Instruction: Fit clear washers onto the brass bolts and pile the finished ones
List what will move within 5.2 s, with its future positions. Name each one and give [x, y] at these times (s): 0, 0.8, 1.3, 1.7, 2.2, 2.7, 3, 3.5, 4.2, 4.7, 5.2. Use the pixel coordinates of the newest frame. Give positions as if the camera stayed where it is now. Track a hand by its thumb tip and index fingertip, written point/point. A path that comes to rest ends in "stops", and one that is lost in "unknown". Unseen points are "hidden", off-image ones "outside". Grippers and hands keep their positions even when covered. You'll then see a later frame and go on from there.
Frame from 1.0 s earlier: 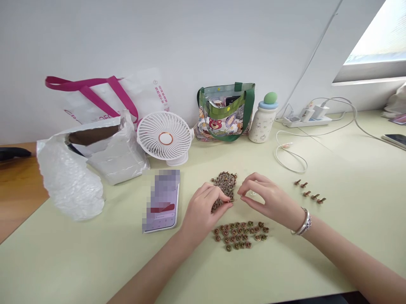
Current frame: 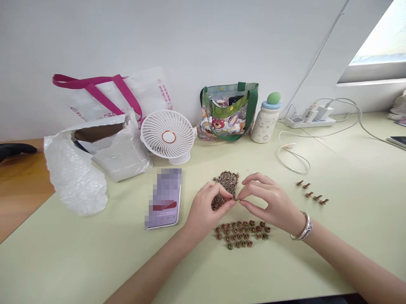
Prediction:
brass bolt: [236, 199] [224, 246] stops
brass bolt: hidden hidden hidden hidden hidden hidden [238, 192] [236, 196] [233, 197] [230, 198] [234, 197]
left hand: [233, 202]/[229, 202] [228, 196]/[228, 204] [225, 194]/[225, 200] [225, 195]/[226, 201] [225, 195]/[227, 201] [226, 196]/[227, 202] [227, 196]/[227, 202] [233, 201]/[231, 199] [231, 200]/[227, 200] stops
right hand: [243, 201]/[241, 203] [227, 245]/[228, 250] [229, 231]/[227, 233] [239, 196]/[235, 194] [239, 194]/[235, 193] [239, 192]/[237, 195] [242, 190]/[240, 195] [243, 195]/[241, 199] [237, 200]/[235, 197] [249, 186]/[246, 185] [242, 197]/[239, 197]

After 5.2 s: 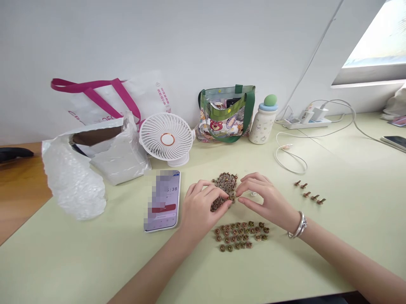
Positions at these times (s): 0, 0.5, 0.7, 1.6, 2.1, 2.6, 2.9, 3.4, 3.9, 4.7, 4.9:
brass bolt: [233, 198] [251, 222] [253, 242] [253, 237] stops
brass bolt: hidden hidden hidden hidden hidden hidden [236, 180] [239, 180] [231, 197] stops
right hand: [241, 199]/[238, 198] [254, 219]/[254, 223] [259, 235]/[261, 243] [261, 231]/[260, 237] [252, 225]/[252, 230] [249, 185]/[246, 188] [240, 180]/[237, 180] [242, 181]/[240, 181] [234, 198]/[232, 196] [233, 202]/[232, 200] [233, 201]/[231, 198]

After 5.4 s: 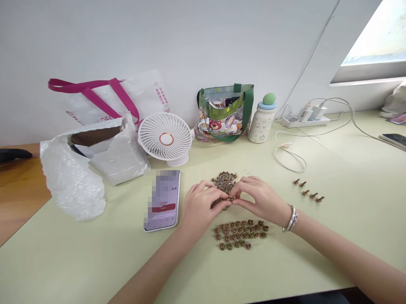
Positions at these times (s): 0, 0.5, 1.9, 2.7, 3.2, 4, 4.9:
brass bolt: [230, 199] [230, 199] [232, 198] [255, 219] stops
brass bolt: hidden hidden hidden hidden hidden [234, 183] [229, 195]
left hand: [231, 203]/[228, 202] [229, 201]/[226, 204] [228, 199]/[226, 201] [227, 202]/[227, 207] [227, 201]/[227, 205] [226, 197]/[227, 193] [228, 198]/[223, 198]
right hand: [233, 201]/[233, 199] [234, 198]/[233, 199] [237, 197]/[237, 198] [262, 212]/[260, 219] [246, 187]/[240, 185] [239, 184]/[239, 186] [232, 197]/[231, 196]

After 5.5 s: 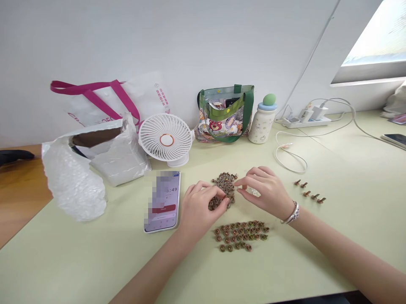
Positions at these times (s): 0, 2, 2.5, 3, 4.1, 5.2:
brass bolt: [228, 199] [259, 254] [257, 248] [256, 245] stops
brass bolt: hidden hidden hidden hidden [230, 194] [230, 204]
right hand: [241, 188]/[237, 187] [265, 251]/[271, 264] [263, 244]/[268, 258] [255, 215]/[257, 221] [238, 194]/[237, 197] [233, 207]/[233, 204]

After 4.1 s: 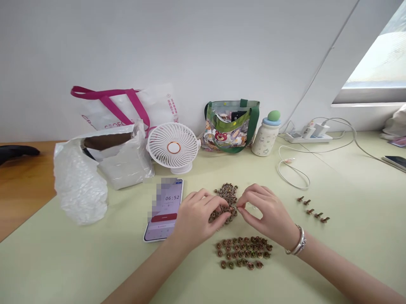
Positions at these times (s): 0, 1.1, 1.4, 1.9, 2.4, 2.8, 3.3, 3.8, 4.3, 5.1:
brass bolt: [235, 206] [234, 217] [234, 217] [233, 217] [234, 217] [234, 219] [235, 220] [234, 218] [235, 220] [235, 222]
left hand: [228, 212]/[226, 208] [229, 219]/[226, 219] [229, 219]/[227, 220] [229, 218]/[227, 219] [229, 219]/[227, 219] [229, 222]/[227, 221] [234, 223]/[230, 220] [231, 219]/[228, 219] [234, 223]/[227, 221] [238, 228]/[227, 222]
right hand: [242, 207]/[241, 210] [237, 220]/[237, 218] [241, 218]/[238, 220] [237, 219]/[239, 220] [236, 222]/[238, 219] [239, 220]/[240, 218] [239, 219]/[237, 219] [238, 222]/[239, 223] [237, 223]/[236, 219] [237, 226]/[236, 226]

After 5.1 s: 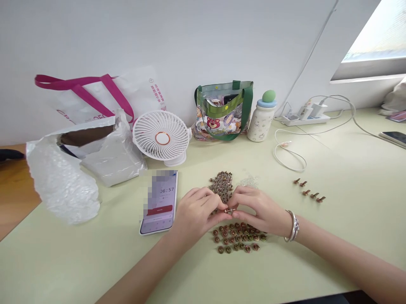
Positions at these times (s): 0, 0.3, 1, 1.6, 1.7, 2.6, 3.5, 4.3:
brass bolt: [229, 210] [228, 209] [226, 204] [228, 203] [228, 203] [266, 248] stops
left hand: [233, 215]/[221, 210] [232, 213]/[220, 210] [226, 208]/[221, 206] [224, 206]/[224, 202] [225, 206]/[225, 204] [227, 208]/[228, 211] [221, 204]/[224, 206] [225, 206]/[224, 201]
right hand: [232, 213]/[231, 213] [232, 210]/[230, 212] [244, 187]/[242, 184] [233, 204]/[232, 203] [233, 205]/[233, 206] [272, 245]/[274, 249] [234, 194]/[233, 196] [231, 203]/[233, 203]

